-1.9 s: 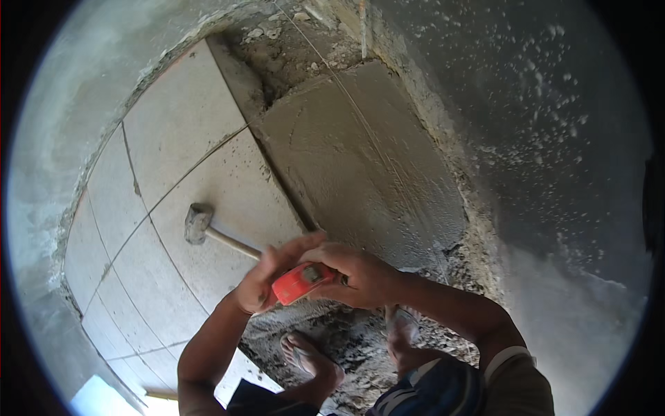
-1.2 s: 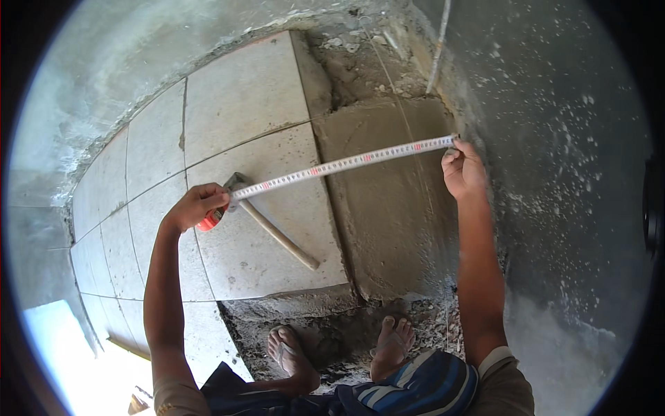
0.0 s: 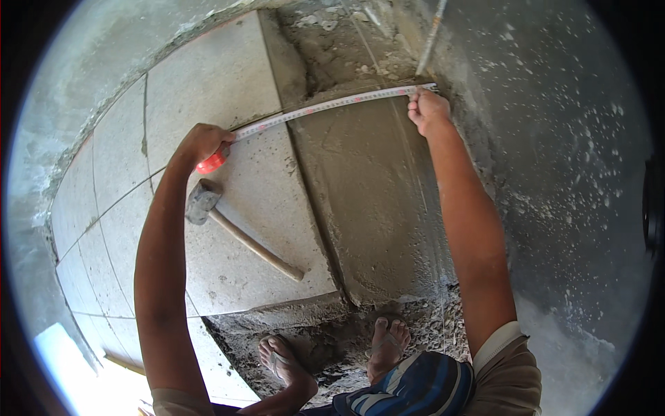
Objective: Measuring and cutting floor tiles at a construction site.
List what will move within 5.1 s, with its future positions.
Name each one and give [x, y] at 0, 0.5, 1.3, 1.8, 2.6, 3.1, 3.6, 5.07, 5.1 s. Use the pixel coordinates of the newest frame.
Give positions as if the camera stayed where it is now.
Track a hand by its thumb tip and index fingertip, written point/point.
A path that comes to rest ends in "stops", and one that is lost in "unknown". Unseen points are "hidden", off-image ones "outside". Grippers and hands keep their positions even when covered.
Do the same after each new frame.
red tape measure: [212, 161] [219, 159] [227, 156] [214, 171] [261, 330] [274, 322] [276, 322] [277, 333] [276, 334]
left hand: [231, 136]/[225, 146] [239, 135]/[227, 144] [240, 133]/[226, 141] [230, 141]/[217, 145] [275, 300]/[267, 306] [292, 296]/[282, 299] [290, 297]/[281, 302] [289, 304]/[281, 308] [289, 303]/[280, 309]
right hand: [415, 88]/[414, 91] [419, 88]/[418, 93] [420, 88]/[420, 92] [428, 91]/[426, 97] [450, 243]/[447, 252] [466, 242]/[462, 251] [465, 242]/[460, 249] [464, 244]/[457, 253] [464, 244]/[457, 254]

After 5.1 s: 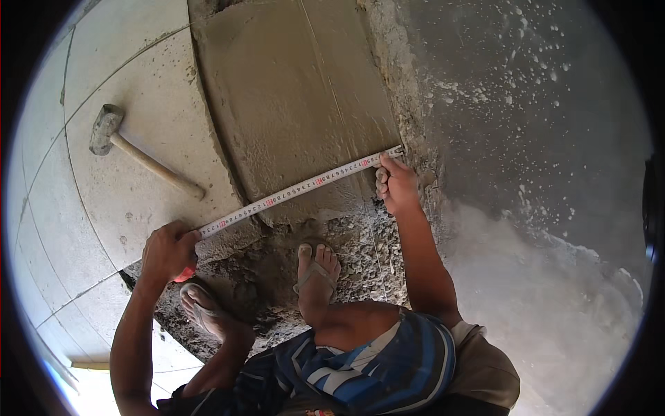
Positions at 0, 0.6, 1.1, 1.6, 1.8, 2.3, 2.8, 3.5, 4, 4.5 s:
red tape measure: [185, 272] [181, 265] [187, 261] [192, 270] [193, 271] [191, 275] [119, 308] [123, 326] [133, 312] [156, 291]
left hand: [194, 234]/[188, 244] [190, 227]/[186, 235] [196, 224]/[190, 234] [198, 234]/[187, 240] [198, 235]/[188, 240] [198, 236]/[188, 244] [111, 272]/[118, 285] [106, 297]/[117, 303] [122, 279]/[129, 289] [162, 256]/[157, 265]

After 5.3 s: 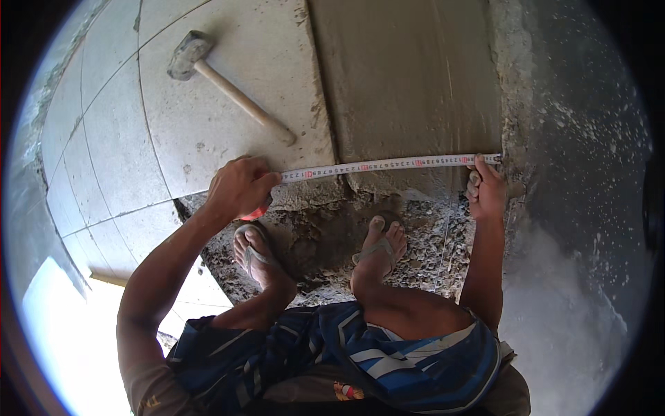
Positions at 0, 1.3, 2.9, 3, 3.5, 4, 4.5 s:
red tape measure: [256, 211] [252, 214] [250, 210] [247, 212] [252, 211] [252, 209] [210, 171]
left hand: [274, 178]/[263, 181] [272, 180]/[261, 183] [267, 177]/[257, 182] [266, 177]/[256, 183] [271, 178]/[259, 182] [273, 177]/[261, 181] [227, 129]/[217, 139]
right hand: [482, 155]/[474, 166] [476, 153]/[468, 166] [471, 151]/[460, 164] [469, 150]/[458, 164] [475, 150]/[467, 163] [478, 148]/[470, 162] [483, 88]/[474, 101]

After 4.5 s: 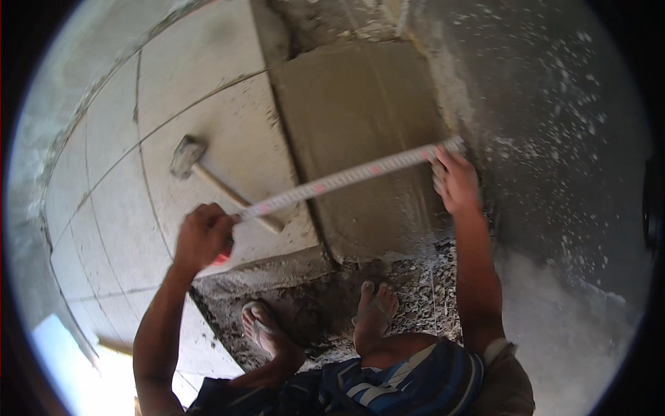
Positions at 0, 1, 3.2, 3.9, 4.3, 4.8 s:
red tape measure: [221, 255] [205, 129] hidden hidden outside outside
left hand: [231, 219]/[223, 226] [224, 102]/[213, 109] unknown
right hand: [440, 147]/[435, 161] [391, 51]/[389, 57] unknown

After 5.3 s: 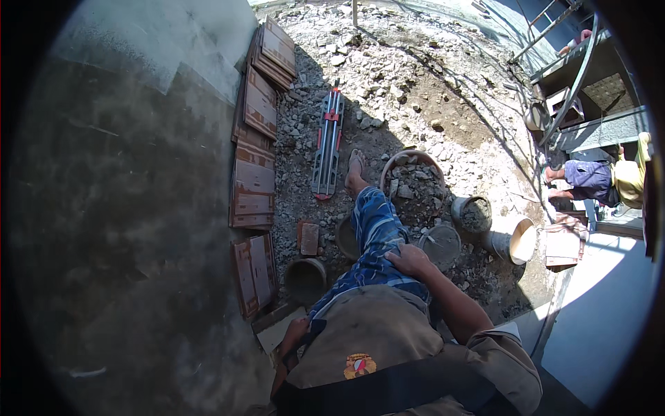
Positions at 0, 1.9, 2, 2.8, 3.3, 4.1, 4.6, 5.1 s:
red tape measure: hidden [306, 114] [306, 116] [316, 114] [311, 84] [303, 94] [301, 88] [307, 88]
red and grey manual tile cutter: [327, 144] [344, 97] [344, 98] [351, 102] [342, 98] [350, 98] [346, 98] [355, 100]
left hand: [308, 323]/[306, 326] [310, 111]/[313, 113] [310, 112]/[312, 115] [316, 109]/[316, 111] [314, 81]/[317, 84] [309, 95]/[313, 93] [307, 89]/[310, 88] [310, 88]/[312, 89]
right hand: [386, 253]/[399, 246] [343, 103]/[356, 93] [342, 105]/[354, 94] [353, 119]/[352, 118] [344, 110]/[353, 103] [346, 105]/[360, 100] [346, 107]/[357, 102] [351, 108]/[362, 106]

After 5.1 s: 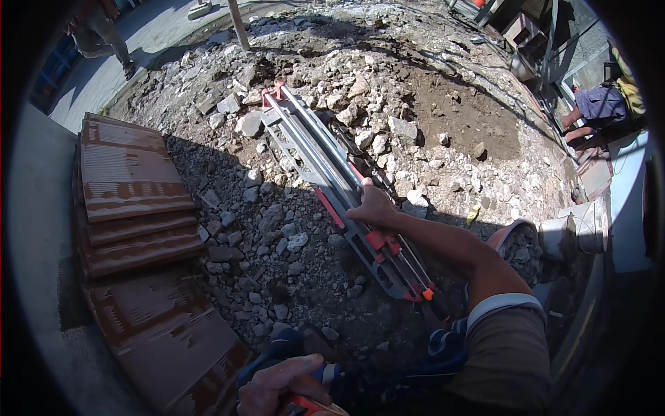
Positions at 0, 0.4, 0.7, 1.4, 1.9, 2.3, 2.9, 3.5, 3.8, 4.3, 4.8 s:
red tape measure: [303, 407] [356, 400] [394, 376] [397, 337] [373, 360] [336, 387] [321, 414] [339, 384] [344, 367] [340, 372] [340, 394]
red and grey manual tile cutter: [348, 190] [408, 174] [404, 165] [393, 153] stops
left hand: outside/[303, 352] [383, 404]/[346, 343] [418, 372]/[375, 325] [427, 329]/[378, 295] [401, 340]/[370, 306] [366, 371]/[342, 330] [354, 405]/[319, 360] [376, 378]/[339, 332] [385, 367]/[347, 323] [385, 370]/[344, 325] [381, 387]/[348, 345]
right hand: [350, 215]/[363, 193] [411, 191]/[426, 170] [406, 174]/[420, 159] [394, 161]/[407, 148] [390, 160]/[410, 135] [401, 167]/[415, 130] [401, 165]/[412, 130] [404, 168]/[417, 133] [406, 167]/[418, 132] [404, 165]/[416, 131] [398, 166]/[416, 131]

